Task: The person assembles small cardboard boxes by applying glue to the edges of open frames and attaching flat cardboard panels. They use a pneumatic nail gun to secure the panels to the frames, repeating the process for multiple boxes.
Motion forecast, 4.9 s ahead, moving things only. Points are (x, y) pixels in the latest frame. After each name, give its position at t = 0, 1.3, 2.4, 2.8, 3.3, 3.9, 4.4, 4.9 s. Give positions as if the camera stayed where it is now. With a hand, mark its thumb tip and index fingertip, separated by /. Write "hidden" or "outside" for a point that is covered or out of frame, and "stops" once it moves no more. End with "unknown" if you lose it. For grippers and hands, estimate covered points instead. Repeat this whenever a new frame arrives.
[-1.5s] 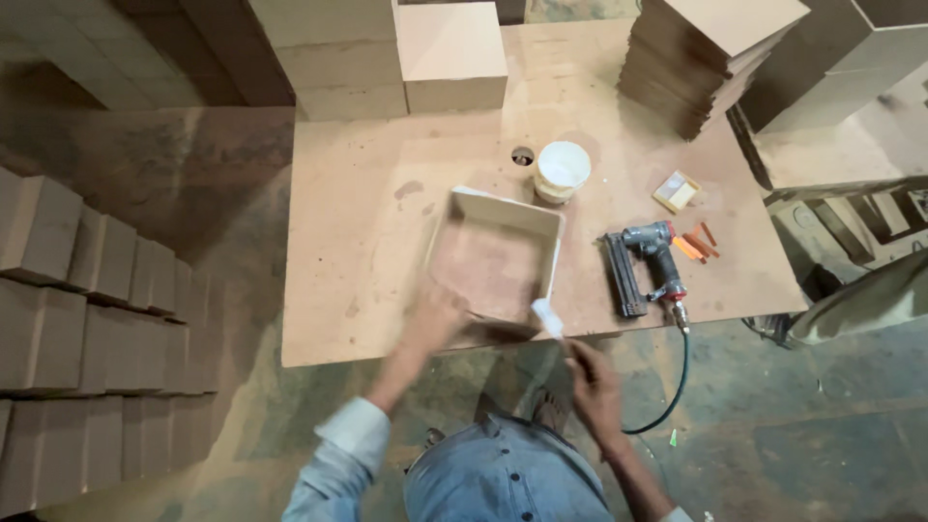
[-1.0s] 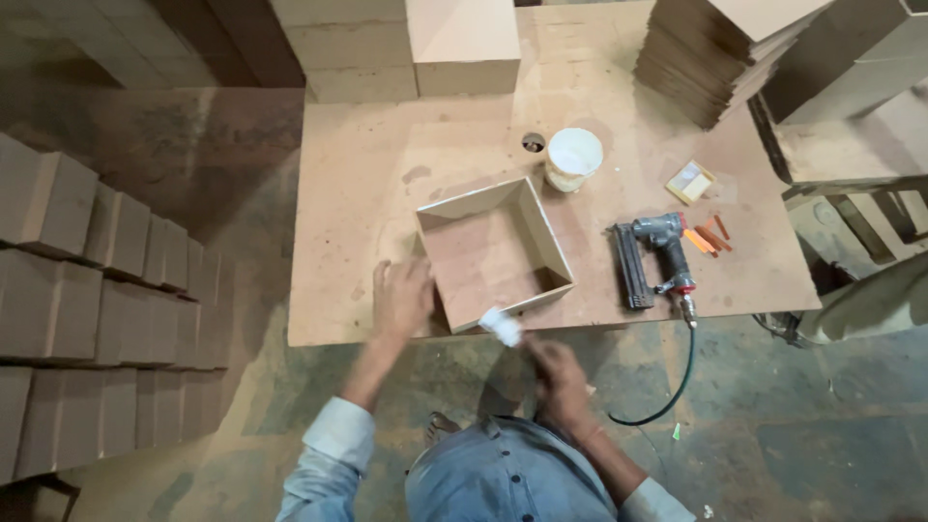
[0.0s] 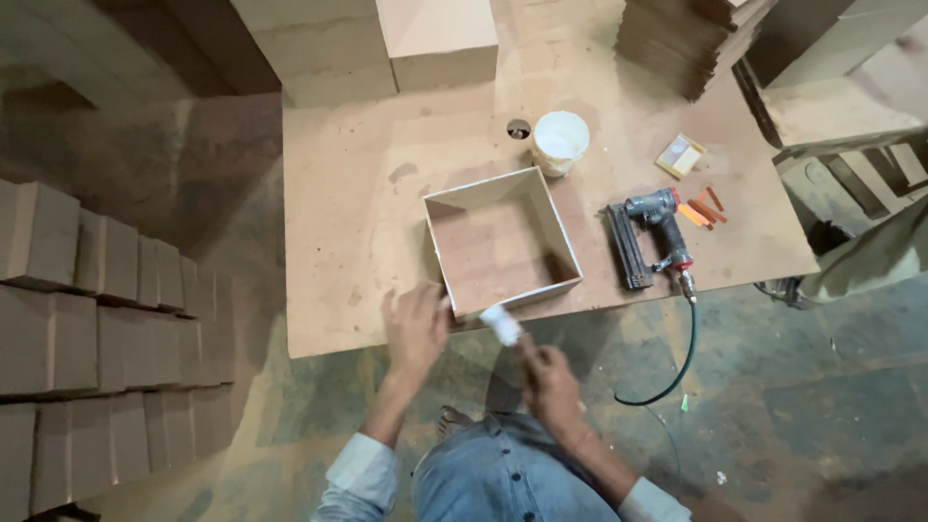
square open box frame: (502, 244) (502, 244) (519, 291) (511, 298) (514, 296) (515, 300) stops
wooden-handled glue brush: (518, 339) (601, 136) stops
flat square cardboard panel: hidden outside (510, 213) (496, 239) (509, 232) stops
left hand: (445, 308)/(439, 291) (408, 342)/(395, 334) (503, 308)/(468, 248) (493, 304)/(469, 259) (491, 305)/(459, 268) (468, 307)/(456, 288) stops
right hand: (543, 373)/(532, 329) outside (577, 232)/(571, 211) (558, 238)/(559, 218) (575, 244)/(577, 225) (581, 274)/(580, 261) (617, 257)/(619, 236) (658, 246)/(654, 240)

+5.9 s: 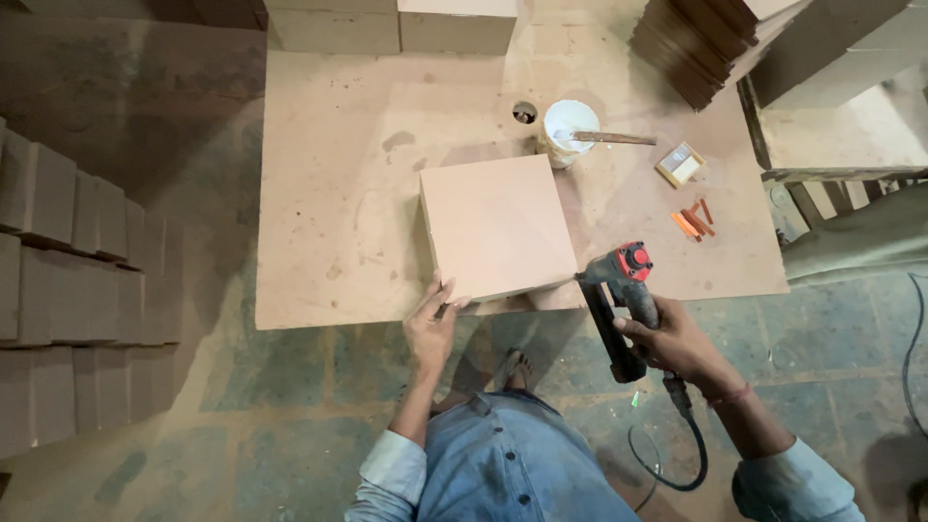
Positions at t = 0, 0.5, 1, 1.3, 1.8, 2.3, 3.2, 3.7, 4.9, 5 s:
square open box frame: (428, 232) (428, 231) (429, 230) (429, 230) (428, 231) (427, 226) (526, 283) (528, 302) (468, 303) (469, 304)
flat square cardboard panel: (497, 228) (498, 227) (497, 226) (497, 225) (497, 226) (494, 225) (489, 224) (479, 245) (420, 242) (419, 242)
pneumatic nail gun: (624, 304) (591, 310) (578, 311) (545, 315) (518, 322) (532, 319) (644, 259) (643, 259) (575, 279) (572, 281)
left hand: (457, 301)/(449, 280) (461, 300)/(451, 281) (463, 299)/(453, 281) (450, 301)/(453, 280) (441, 306)/(453, 281) (440, 306)/(452, 282) (562, 193)/(529, 151) (559, 234)/(554, 199) (517, 276)/(521, 250) (516, 277)/(521, 250)
right hand: (617, 323)/(617, 316) (589, 333)/(585, 313) (574, 335)/(572, 318) (543, 343)/(544, 330) (515, 349)/(528, 348) (530, 344)/(543, 345) (641, 267)/(639, 262) (638, 268)/(640, 269) (573, 289)/(584, 300) (570, 291)/(581, 301)

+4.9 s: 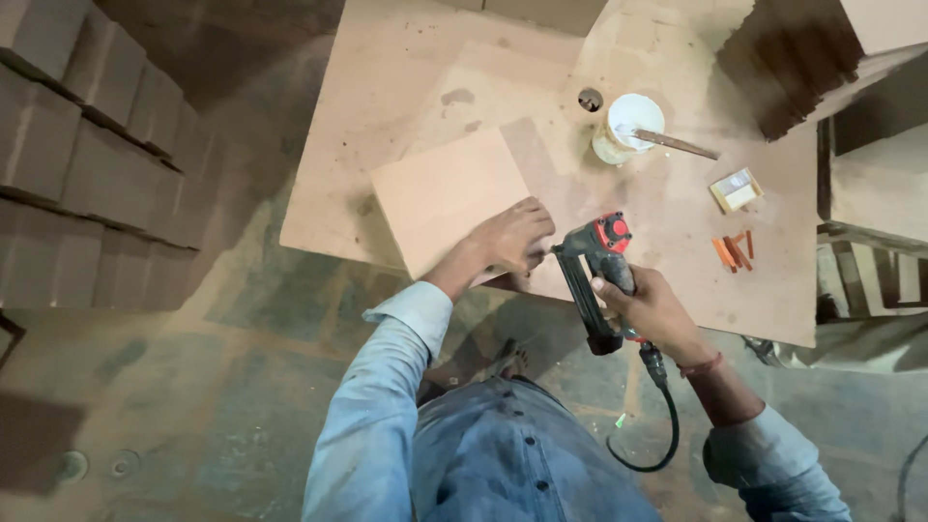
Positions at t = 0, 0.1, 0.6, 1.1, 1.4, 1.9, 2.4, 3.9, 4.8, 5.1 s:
square open box frame: (486, 274) (486, 275) (381, 210) (388, 222) (390, 221) (389, 227) (478, 258) (467, 213) (464, 207) (461, 205)
flat square cardboard panel: (454, 202) (453, 202) (460, 210) (461, 214) (462, 213) (460, 214) (483, 179) (534, 193) stops
pneumatic nail gun: (599, 274) (596, 275) (559, 290) (531, 300) (504, 310) (525, 309) (676, 351) (642, 257) (581, 290) (578, 292)
left hand: (541, 260)/(552, 235) (540, 260)/(552, 235) (466, 292)/(444, 240) (439, 305)/(422, 272) (429, 309)/(422, 273) (442, 299)/(404, 271) (487, 133)/(462, 95) (548, 267)/(550, 243) (511, 285)/(510, 261) (510, 290)/(510, 261)
right hand: (595, 283)/(603, 297) (592, 284)/(600, 297) (560, 303)/(566, 310) (531, 317)/(530, 312) (502, 330)/(512, 330) (521, 324)/(528, 326) (673, 354)/(677, 378) (643, 270)/(647, 276) (580, 308)/(578, 301) (580, 311)/(584, 309)

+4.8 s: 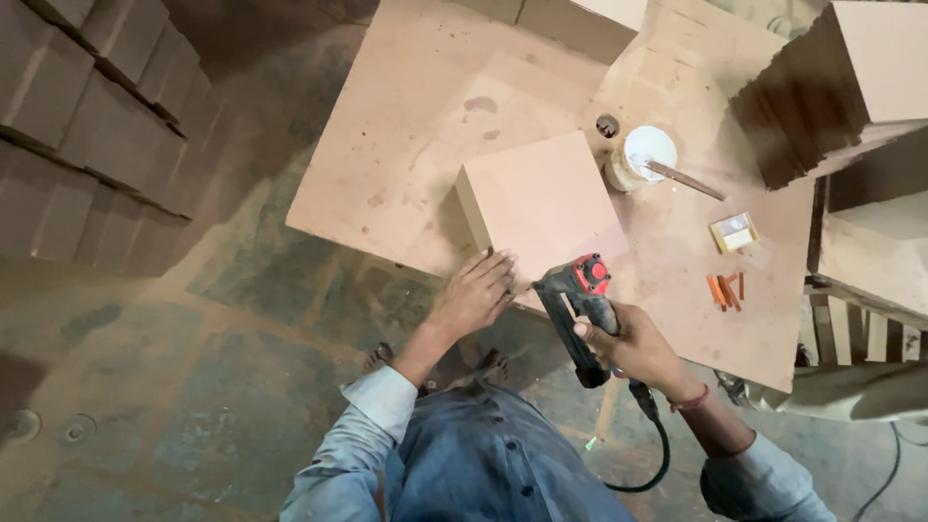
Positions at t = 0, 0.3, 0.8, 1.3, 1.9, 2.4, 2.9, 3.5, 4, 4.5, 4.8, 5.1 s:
square open box frame: (473, 213) (471, 212) (518, 268) (523, 297) (473, 203) (474, 202) (476, 204) (470, 206) (517, 290) (518, 200) (503, 225) (502, 227)
wooden-handled glue brush: (682, 178) (682, 178) (682, 178) (682, 178) (682, 178) (682, 178) (682, 178) (682, 178) (682, 178) (682, 178) (676, 177) (702, 159)
flat square cardboard panel: (542, 212) (542, 212) (544, 200) (537, 227) (537, 228) (537, 228) (538, 228) (536, 229) (533, 224) (511, 201) (496, 230) (495, 230)
pneumatic nail gun: (579, 310) (576, 313) (620, 291) (629, 344) (619, 345) (583, 340) (525, 330) (657, 308) (689, 277) (680, 281) stops
left hand: (509, 296)/(511, 273) (507, 301)/(511, 273) (493, 234)/(485, 191) (487, 289)/(483, 254) (484, 287)/(483, 256) (474, 285)/(481, 258) (445, 291)/(477, 263) (456, 275)/(471, 255) (497, 178)/(487, 167) (429, 208)/(430, 205) (438, 239)/(429, 223) (433, 242)/(431, 224)
right hand: (576, 328)/(574, 320) (576, 331)/(579, 329) (614, 300)/(618, 310) (630, 348)/(632, 359) (612, 347)/(616, 363) (571, 342)/(575, 356) (506, 331)/(516, 346) (685, 292)/(653, 301) (659, 254)/(675, 241) (558, 291)/(578, 251) (654, 205)/(661, 171) (678, 165)/(682, 167)

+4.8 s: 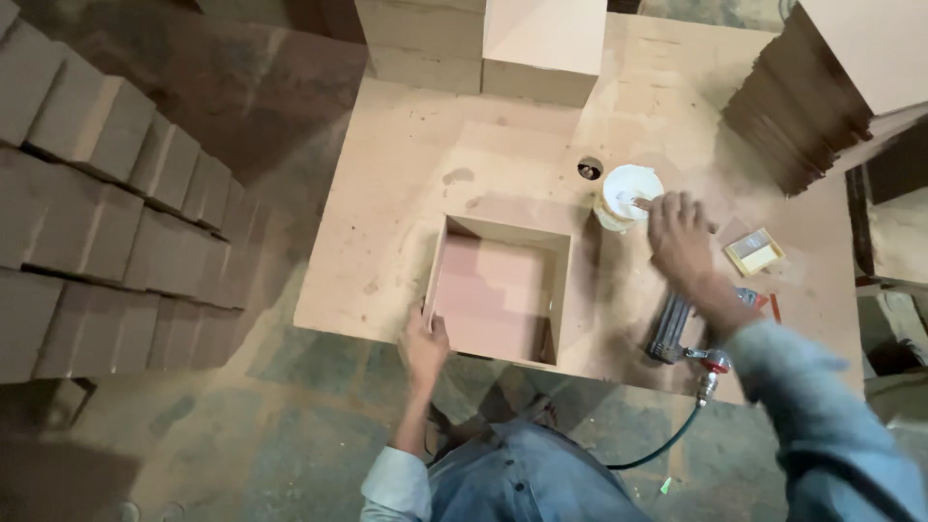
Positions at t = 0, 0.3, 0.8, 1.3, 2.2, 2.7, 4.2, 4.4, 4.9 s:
square open box frame: (499, 290) (498, 292) (496, 291) (497, 293) (495, 288) (495, 292) (504, 286) (523, 285) (528, 283)
wooden-handled glue brush: (668, 213) (691, 191) (668, 246) (650, 287) (573, 390) (548, 381) (463, 403) (578, 379) (493, 398)
flat square cardboard panel: (493, 296) (492, 296) (493, 296) (495, 299) (494, 294) (488, 298) (497, 292) (517, 291) (520, 289)
left hand: (436, 315)/(426, 300) (432, 319)/(428, 300) (427, 315)/(425, 297) (422, 282)/(420, 267) (429, 308)/(426, 298) (400, 304)/(398, 274) (434, 315)/(444, 284) (489, 344)/(482, 326) (431, 342)/(427, 326)
right hand: (652, 245)/(651, 209) (666, 201)/(672, 202) (666, 248)/(659, 256) (663, 304)/(653, 287) (608, 409)/(591, 384) (560, 414)/(561, 391) (502, 438)/(490, 396) (576, 415)/(582, 383) (521, 432)/(526, 391)

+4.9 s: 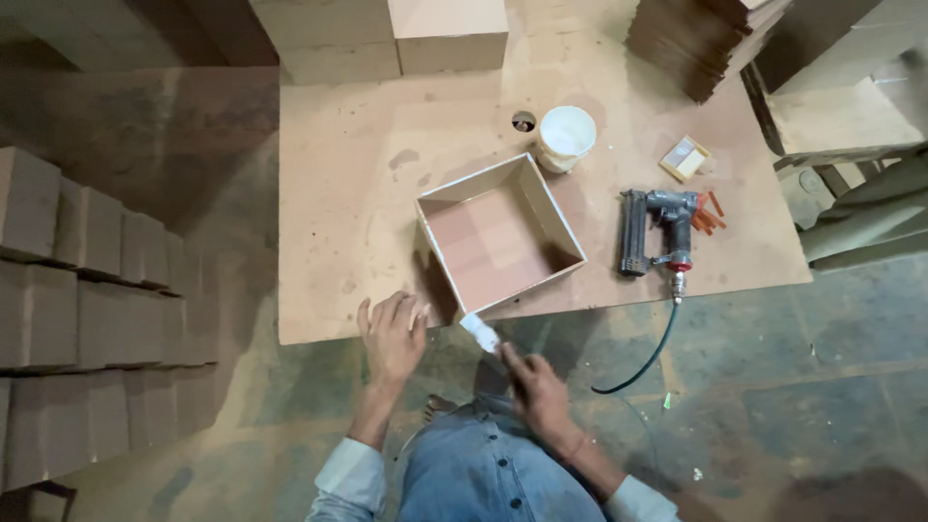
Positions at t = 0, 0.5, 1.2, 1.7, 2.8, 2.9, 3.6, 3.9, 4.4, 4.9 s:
square open box frame: (499, 235) (499, 235) (499, 235) (499, 235) (522, 286) stops
wooden-handled glue brush: (497, 349) (554, 303) (607, 139) stops
flat square cardboard panel: (754, 3) (754, 3) (754, 3) outside (507, 214) (506, 221) (531, 213) (539, 210) (530, 213) (520, 218)
pneumatic nail gun: (660, 226) (660, 226) (660, 226) (660, 226) (660, 226) (660, 226) (660, 226) (660, 226) (660, 221) (673, 246)
left hand: (425, 312)/(416, 299) (409, 330)/(402, 318) (433, 325)/(424, 318) (425, 340)/(412, 329) (503, 297)/(432, 272) (500, 297)/(433, 271) (479, 305)/(456, 287) (473, 305)/(456, 291) stops
right hand: (531, 372)/(525, 333) (549, 332)/(544, 322) (611, 151)/(596, 135) (714, 13)/outside (572, 232)/(573, 210) (567, 233)/(567, 211) (581, 260)/(577, 239) (580, 258)/(577, 243) (661, 227)/(681, 214) (670, 245)/(670, 253)

